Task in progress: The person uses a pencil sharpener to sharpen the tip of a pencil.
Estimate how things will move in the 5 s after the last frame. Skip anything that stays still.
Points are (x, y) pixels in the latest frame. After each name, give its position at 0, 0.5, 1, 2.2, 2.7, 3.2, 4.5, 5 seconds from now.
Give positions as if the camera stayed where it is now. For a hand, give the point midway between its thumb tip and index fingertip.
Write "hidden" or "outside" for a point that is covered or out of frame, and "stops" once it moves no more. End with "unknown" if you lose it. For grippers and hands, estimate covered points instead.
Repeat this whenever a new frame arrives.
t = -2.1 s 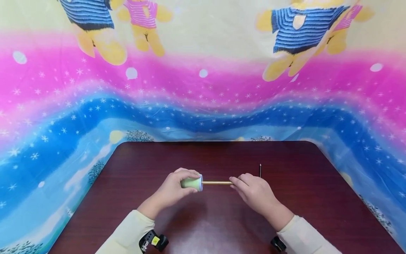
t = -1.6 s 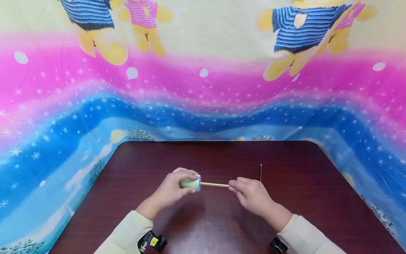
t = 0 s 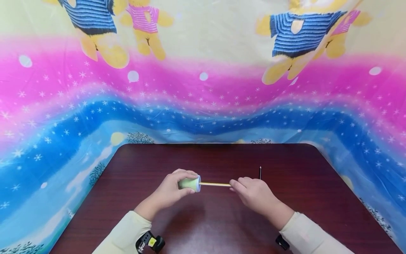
right hand: (233, 186) (232, 193) (230, 185) (232, 194) (232, 186) (232, 196) (232, 190) (233, 190)

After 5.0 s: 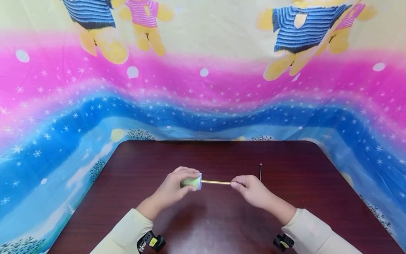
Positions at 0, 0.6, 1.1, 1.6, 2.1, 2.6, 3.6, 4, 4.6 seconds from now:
right hand: (233, 187) (232, 179) (235, 183) (235, 189) (232, 180) (233, 183) (230, 184) (231, 182) (232, 185)

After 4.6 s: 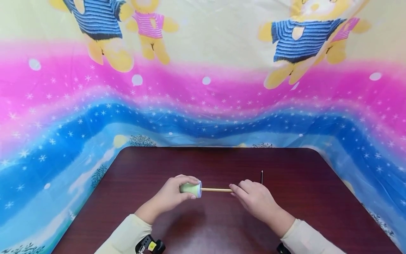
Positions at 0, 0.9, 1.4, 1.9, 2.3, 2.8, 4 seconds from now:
right hand: (233, 190) (234, 199) (231, 195) (234, 190) (231, 196) (233, 201) (231, 195)

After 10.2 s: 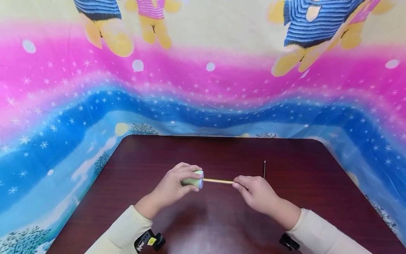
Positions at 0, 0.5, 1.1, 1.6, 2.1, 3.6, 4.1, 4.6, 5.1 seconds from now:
right hand: (234, 185) (237, 188) (232, 181) (232, 193) (229, 184) (231, 176) (231, 189) (231, 180) (231, 190)

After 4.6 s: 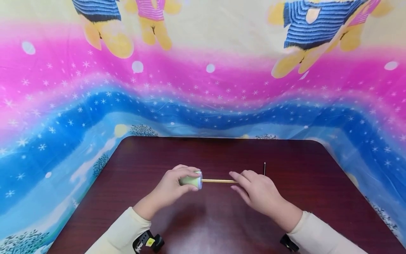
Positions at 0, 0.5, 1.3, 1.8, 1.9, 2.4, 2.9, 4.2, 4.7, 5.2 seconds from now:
right hand: (232, 182) (232, 191) (235, 183) (235, 192) (235, 192) (236, 182) (234, 194) (233, 192) (236, 187) (233, 194)

